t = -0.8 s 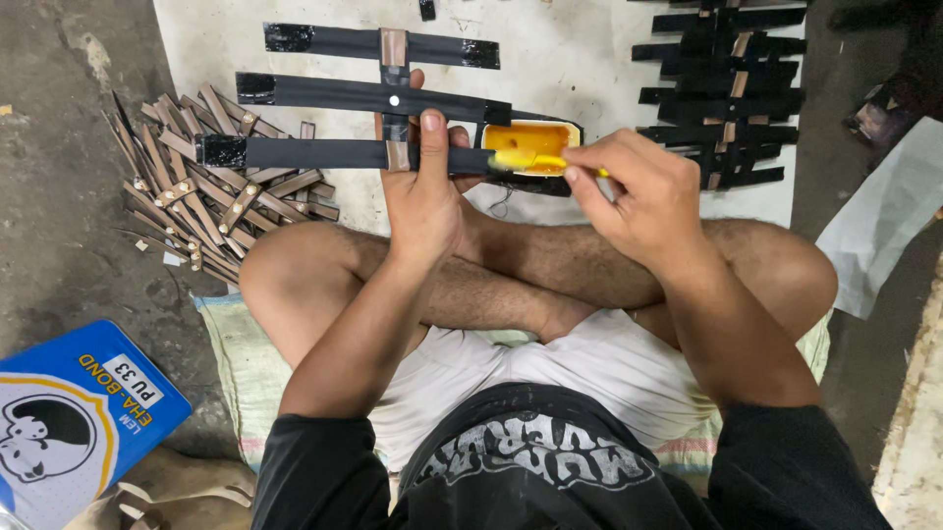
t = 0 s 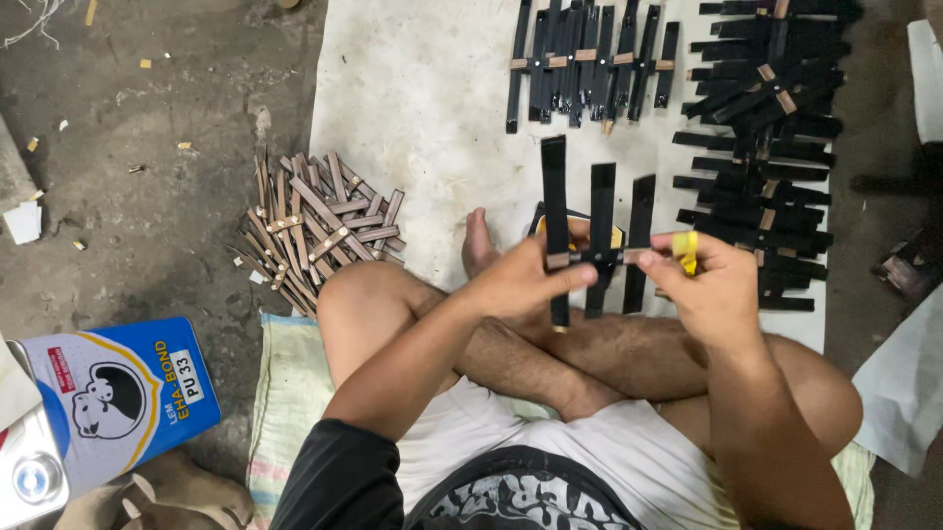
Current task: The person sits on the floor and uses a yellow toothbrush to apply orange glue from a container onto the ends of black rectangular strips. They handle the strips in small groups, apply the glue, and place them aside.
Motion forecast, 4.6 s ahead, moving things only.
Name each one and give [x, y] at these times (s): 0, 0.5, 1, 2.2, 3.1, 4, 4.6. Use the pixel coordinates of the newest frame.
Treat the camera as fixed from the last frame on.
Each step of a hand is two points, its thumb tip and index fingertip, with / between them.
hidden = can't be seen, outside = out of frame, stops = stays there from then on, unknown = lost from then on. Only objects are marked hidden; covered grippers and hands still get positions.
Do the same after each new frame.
yellow toothbrush: [687, 253] [711, 254] [692, 249] [677, 219] [667, 243] [641, 263] [626, 239]
black three-strip strap piece: [600, 253] [518, 51] [504, 128] stops
black three-strip strap piece: hidden hidden hidden [306, 223] [578, 283] [513, 246] [544, 305]
left hand: [592, 272]/[596, 235] [479, 39]/[476, 37] [484, 61]/[442, 29] [260, 234]/[264, 207] [551, 243]/[583, 240] [524, 206]/[531, 192] [560, 251]/[566, 230]
right hand: [647, 255]/[652, 239] [685, 244]/[692, 230] [674, 248]/[678, 229] [661, 218]/[670, 207] [617, 265]/[616, 247] [631, 263]/[628, 256] [638, 247]/[638, 236]

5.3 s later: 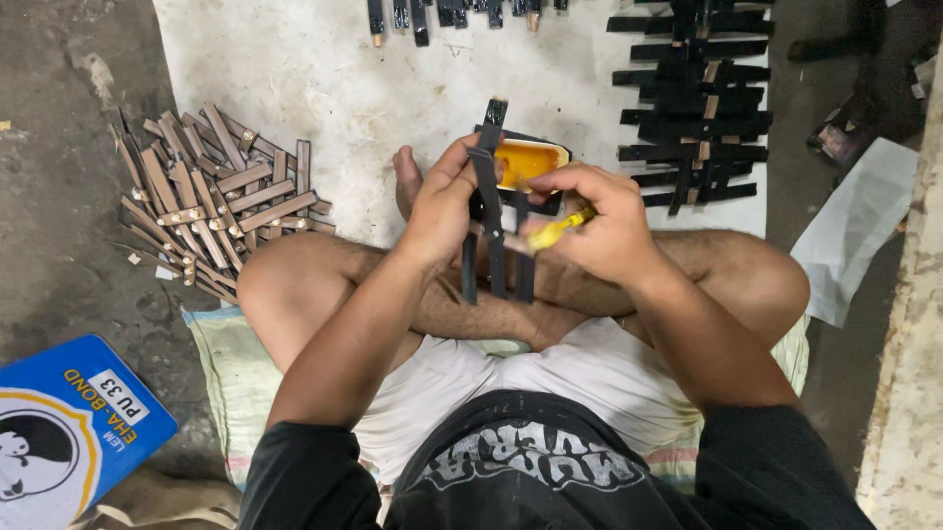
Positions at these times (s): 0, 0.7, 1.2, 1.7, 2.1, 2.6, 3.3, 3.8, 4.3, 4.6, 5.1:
yellow toothbrush: [566, 225] [569, 166] [571, 162] [591, 188] [579, 157] [564, 175] [570, 182] [616, 143] [510, 222] [568, 204] [580, 143]
black three-strip strap piece: [495, 228] [478, 237] [474, 234] [501, 232] [472, 222] [469, 228] [484, 200] [464, 141] [461, 138] [407, 109] [408, 116]
left hand: [477, 155]/[496, 136] [510, 195]/[501, 179] [502, 185]/[494, 161] [523, 191]/[517, 168] [513, 193]/[486, 149] [506, 200]/[480, 156] [459, 133]/[478, 127] [505, 166]/[504, 148] [494, 164]/[486, 135] [451, 139]/[443, 106] [459, 139]/[447, 123]
right hand: [541, 213]/[551, 183] [578, 166]/[577, 150] [578, 167]/[577, 151] [554, 195]/[561, 181] [578, 171]/[582, 150] [577, 171]/[575, 155] [542, 212]/[543, 189] [550, 177]/[567, 160] [511, 199]/[515, 189] [542, 206]/[545, 198] [579, 150]/[590, 125]

